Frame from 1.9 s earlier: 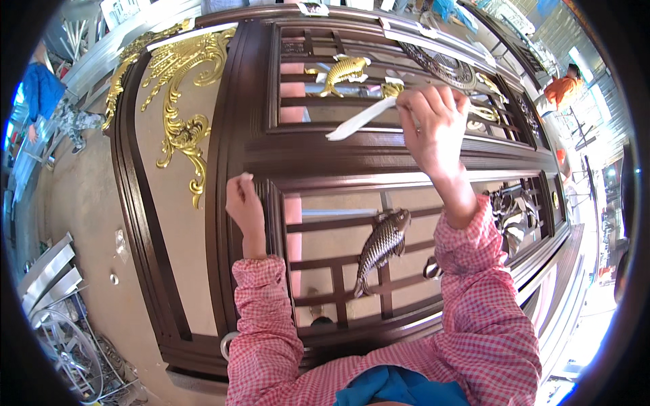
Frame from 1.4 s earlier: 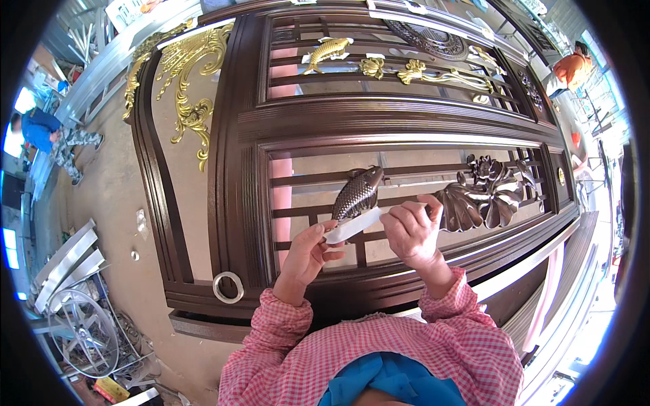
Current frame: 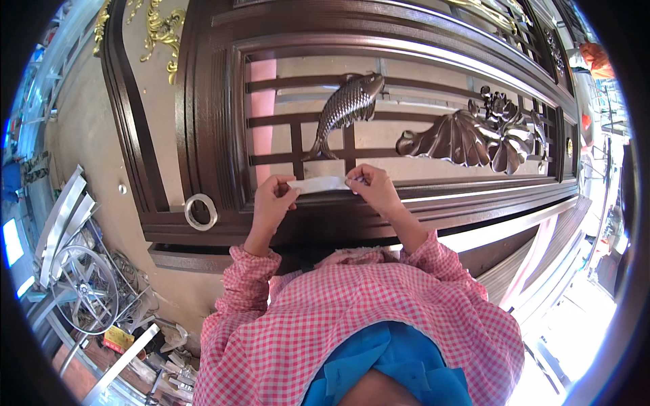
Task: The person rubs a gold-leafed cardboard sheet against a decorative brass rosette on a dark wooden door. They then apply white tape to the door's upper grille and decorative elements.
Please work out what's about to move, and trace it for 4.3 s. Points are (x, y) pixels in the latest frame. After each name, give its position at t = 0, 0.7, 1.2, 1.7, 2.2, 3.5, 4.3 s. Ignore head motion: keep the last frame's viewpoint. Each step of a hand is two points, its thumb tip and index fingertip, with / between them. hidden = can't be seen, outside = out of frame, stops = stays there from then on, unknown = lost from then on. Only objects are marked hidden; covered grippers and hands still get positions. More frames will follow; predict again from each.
white tape strip: (320, 184) (318, 183) (320, 177) (324, 172) (300, 156) (295, 154) (295, 155)
left hand: (297, 191)/(294, 182) (295, 184)/(292, 183) (297, 176)/(292, 175) (302, 174)/(296, 172) (276, 155)/(272, 156) (280, 170)/(276, 171) (281, 168)/(277, 169)
right hand: (348, 183)/(349, 181) (344, 184)/(346, 177) (347, 177)/(349, 174) (349, 168)/(354, 167) (335, 171)/(337, 167) (339, 141)/(339, 140) (313, 142)/(317, 140)

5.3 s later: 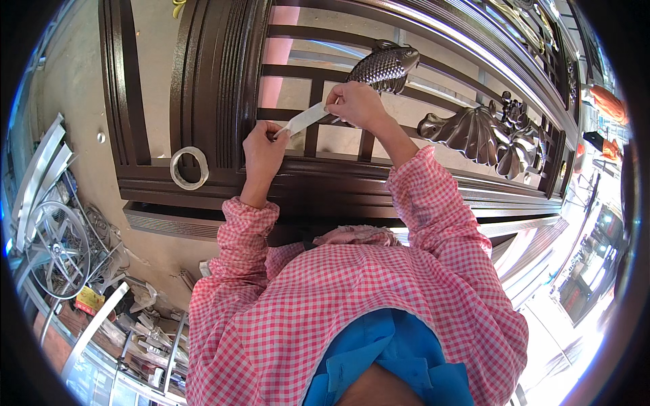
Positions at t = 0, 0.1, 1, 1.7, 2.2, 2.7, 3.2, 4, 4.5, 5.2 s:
white tape strip: (305, 119) (305, 119) (305, 120) (304, 119) (305, 120) (305, 119) (302, 120) hidden hidden (261, 150)
left hand: (285, 131)/(279, 132) (285, 132)/(277, 132) (285, 132)/(277, 131) (287, 131)/(277, 127) (292, 128)/(282, 130) (293, 128)/(282, 129) (298, 125)/(284, 127) (299, 135)/(302, 126) (285, 135)/(283, 141) (258, 156)/(255, 156)
right hand: (330, 109)/(332, 107) (330, 109)/(332, 107) (332, 109)/(334, 107) (330, 110)/(335, 103) (322, 117)/(336, 108) (326, 113)/(334, 101) (326, 132)/(313, 112) (316, 145)/(310, 122) (298, 153)/(287, 123) (300, 162)/(296, 134)

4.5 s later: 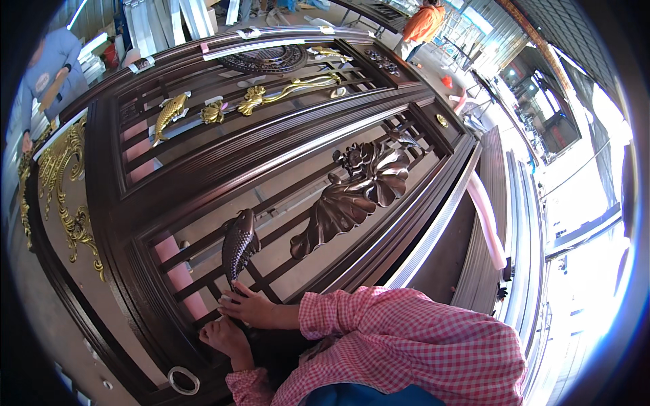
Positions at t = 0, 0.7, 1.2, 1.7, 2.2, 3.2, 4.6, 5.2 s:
white tape strip: hidden (215, 336) (255, 314) (262, 312) (252, 314) (237, 311) (245, 310) (247, 309)
left hand: (223, 316)/(226, 321) (216, 340)/(214, 341) (257, 321)/(261, 321) (260, 313)/(265, 319) (253, 313)/(255, 313) (232, 311)/(226, 315) (236, 311)/(232, 317) (237, 310)/(232, 314)
right hand: (244, 321)/(221, 308) (246, 327)/(229, 312) (258, 307)/(256, 310) (261, 308)/(263, 307) (253, 307)/(254, 306) (244, 308)/(248, 308) (252, 307)/(255, 303) (255, 310)/(253, 302)

